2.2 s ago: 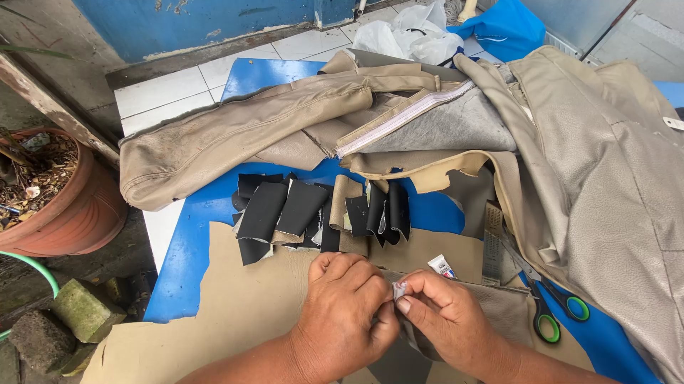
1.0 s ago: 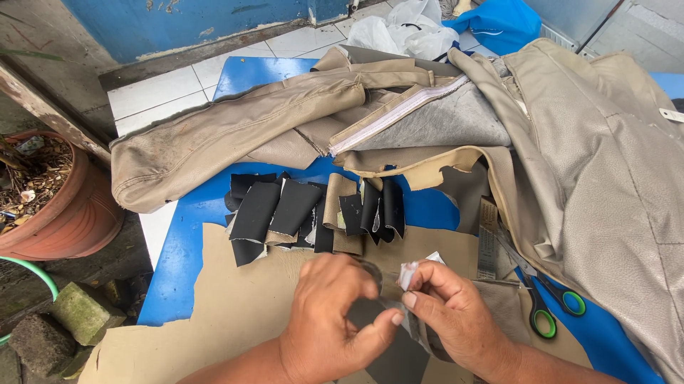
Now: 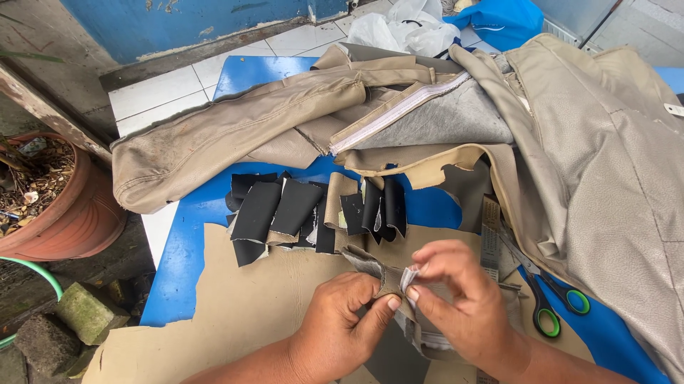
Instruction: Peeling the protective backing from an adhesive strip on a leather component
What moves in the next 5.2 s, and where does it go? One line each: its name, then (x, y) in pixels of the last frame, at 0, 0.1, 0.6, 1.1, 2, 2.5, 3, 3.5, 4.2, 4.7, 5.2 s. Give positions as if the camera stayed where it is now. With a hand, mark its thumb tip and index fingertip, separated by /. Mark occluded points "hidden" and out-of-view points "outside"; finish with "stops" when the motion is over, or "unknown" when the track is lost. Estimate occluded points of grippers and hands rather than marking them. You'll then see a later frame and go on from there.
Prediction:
left hand: (394, 293)/(371, 317) (395, 295)/(371, 317) (393, 292)/(369, 314) (395, 294)/(367, 316) (399, 319)/(385, 309) (380, 301)/(369, 308) (382, 314)/(380, 314) (380, 308)/(372, 308) (382, 311)/(377, 310) (380, 309)/(371, 307) (389, 301)/(371, 306)
right hand: (414, 291)/(423, 278) (417, 291)/(406, 291) (423, 278)/(417, 286) (417, 290)/(428, 274) (411, 297)/(408, 295) (403, 293)/(401, 287) (416, 289)/(408, 293) (410, 290)/(403, 284) (413, 290)/(407, 291) (431, 287)/(427, 281) (402, 293)/(412, 284)

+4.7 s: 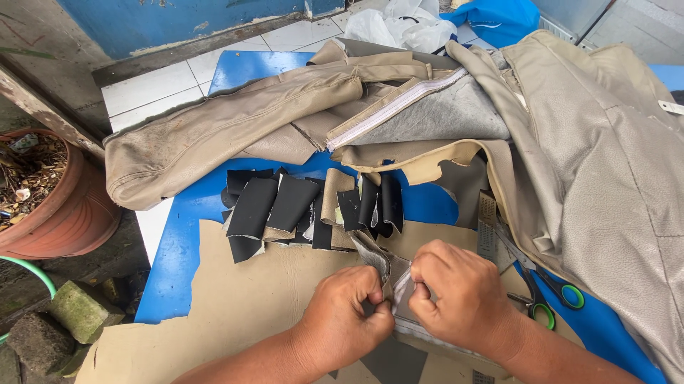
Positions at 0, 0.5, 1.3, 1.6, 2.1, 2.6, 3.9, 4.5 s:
taupe leather panel with white zipper strip: (406, 311) (408, 317) (416, 319) (413, 321) (415, 320) (419, 315) (397, 317) (390, 297)
left hand: (378, 307)/(368, 304) (386, 298)/(368, 304) (381, 295)/(387, 276) (382, 283)/(385, 285) (389, 290)/(368, 252) (390, 291)/(382, 234) (363, 289)/(361, 242) (351, 292)/(358, 249)
right hand: (428, 284)/(424, 278) (399, 290)/(409, 281) (404, 286)/(424, 281) (400, 292)/(414, 286) (405, 284)/(421, 283) (406, 283)/(423, 279) (385, 284)/(379, 286) (403, 320)/(400, 318)

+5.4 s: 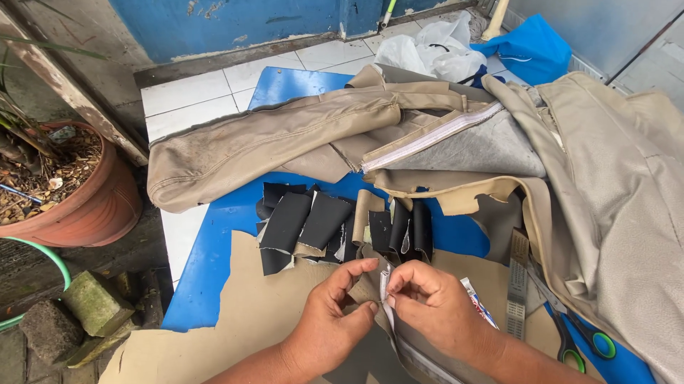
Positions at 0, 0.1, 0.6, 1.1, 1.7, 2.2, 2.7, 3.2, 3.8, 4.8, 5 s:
left hand: (374, 306)/(376, 265) (372, 305)/(376, 265) (369, 308)/(382, 307) (370, 303)/(369, 298) (364, 309)/(373, 299) (368, 314)/(374, 312) (373, 301)/(375, 310) (381, 299)/(377, 308) (373, 311)/(368, 303) (367, 302)/(371, 308) (366, 299)/(366, 308)

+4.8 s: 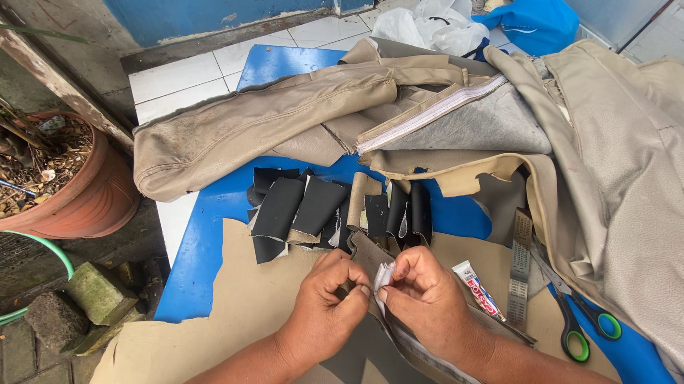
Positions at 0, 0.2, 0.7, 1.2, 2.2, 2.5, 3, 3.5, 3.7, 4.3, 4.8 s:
taupe leather panel with white zipper strip: (402, 329) (402, 328) (399, 328) (396, 332) (398, 329) (399, 329) (400, 330) (410, 318) (410, 317) (405, 321) (402, 322)
left hand: (361, 289)/(365, 296) (359, 287)/(360, 296) (360, 297)/(367, 283) (362, 295)/(367, 294) (364, 295)/(368, 260) (363, 298)/(370, 261) (363, 294)/(368, 260) (362, 292)/(366, 257) (361, 292)/(366, 256) (359, 287)/(352, 268) (364, 283)/(356, 260)
right hand: (382, 293)/(397, 279) (381, 292)/(396, 278) (384, 291)/(396, 277) (382, 291)/(395, 284) (386, 279)/(375, 270) (390, 284)/(380, 284) (380, 298)/(372, 274) (397, 268)/(392, 273) (408, 263)/(399, 266) (388, 280)/(382, 278) (385, 286)/(380, 291)

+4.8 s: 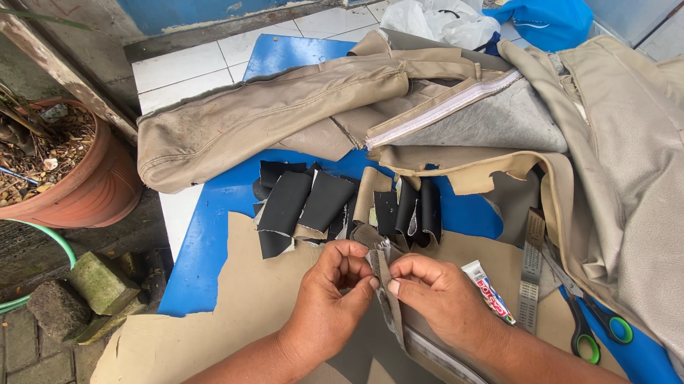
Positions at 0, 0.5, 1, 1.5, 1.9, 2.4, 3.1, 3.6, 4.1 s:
left hand: (372, 281)/(364, 257) (370, 278)/(371, 255) (374, 280)/(375, 280) (375, 279)/(372, 285) (360, 282)/(359, 288) (364, 302)/(365, 306) (367, 290)/(365, 296) (370, 287)/(372, 295) (374, 287)/(381, 300)
right hand: (393, 284)/(388, 289) (379, 299)/(385, 288) (396, 276)/(400, 288) (391, 287)/(391, 292) (398, 278)/(398, 288) (398, 273)/(403, 284) (393, 290)/(392, 277) (392, 278)/(405, 270) (394, 284)/(407, 270)

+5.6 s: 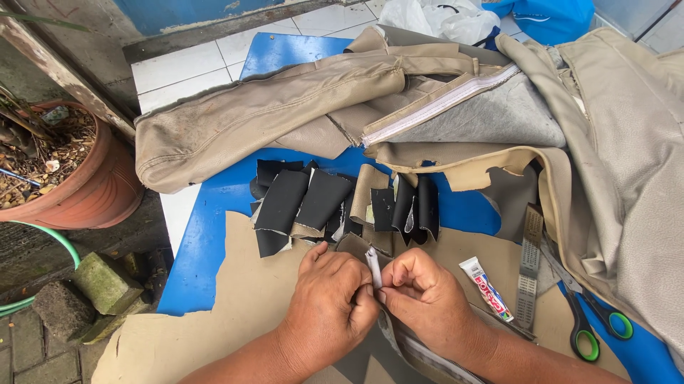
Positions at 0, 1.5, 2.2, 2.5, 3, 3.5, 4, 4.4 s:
left hand: (362, 291)/(361, 292) (363, 289)/(365, 272) (360, 293)/(371, 291) (355, 305)/(359, 301) (354, 304)/(359, 296) (368, 313)/(368, 303) (364, 299)/(362, 300) (357, 291)/(357, 298)
right hand: (380, 293)/(395, 287) (385, 286)/(399, 281) (380, 287)/(374, 278) (395, 281)/(395, 282) (387, 279)/(401, 268) (393, 279)/(409, 268) (384, 289)/(400, 281) (380, 296)/(386, 281)

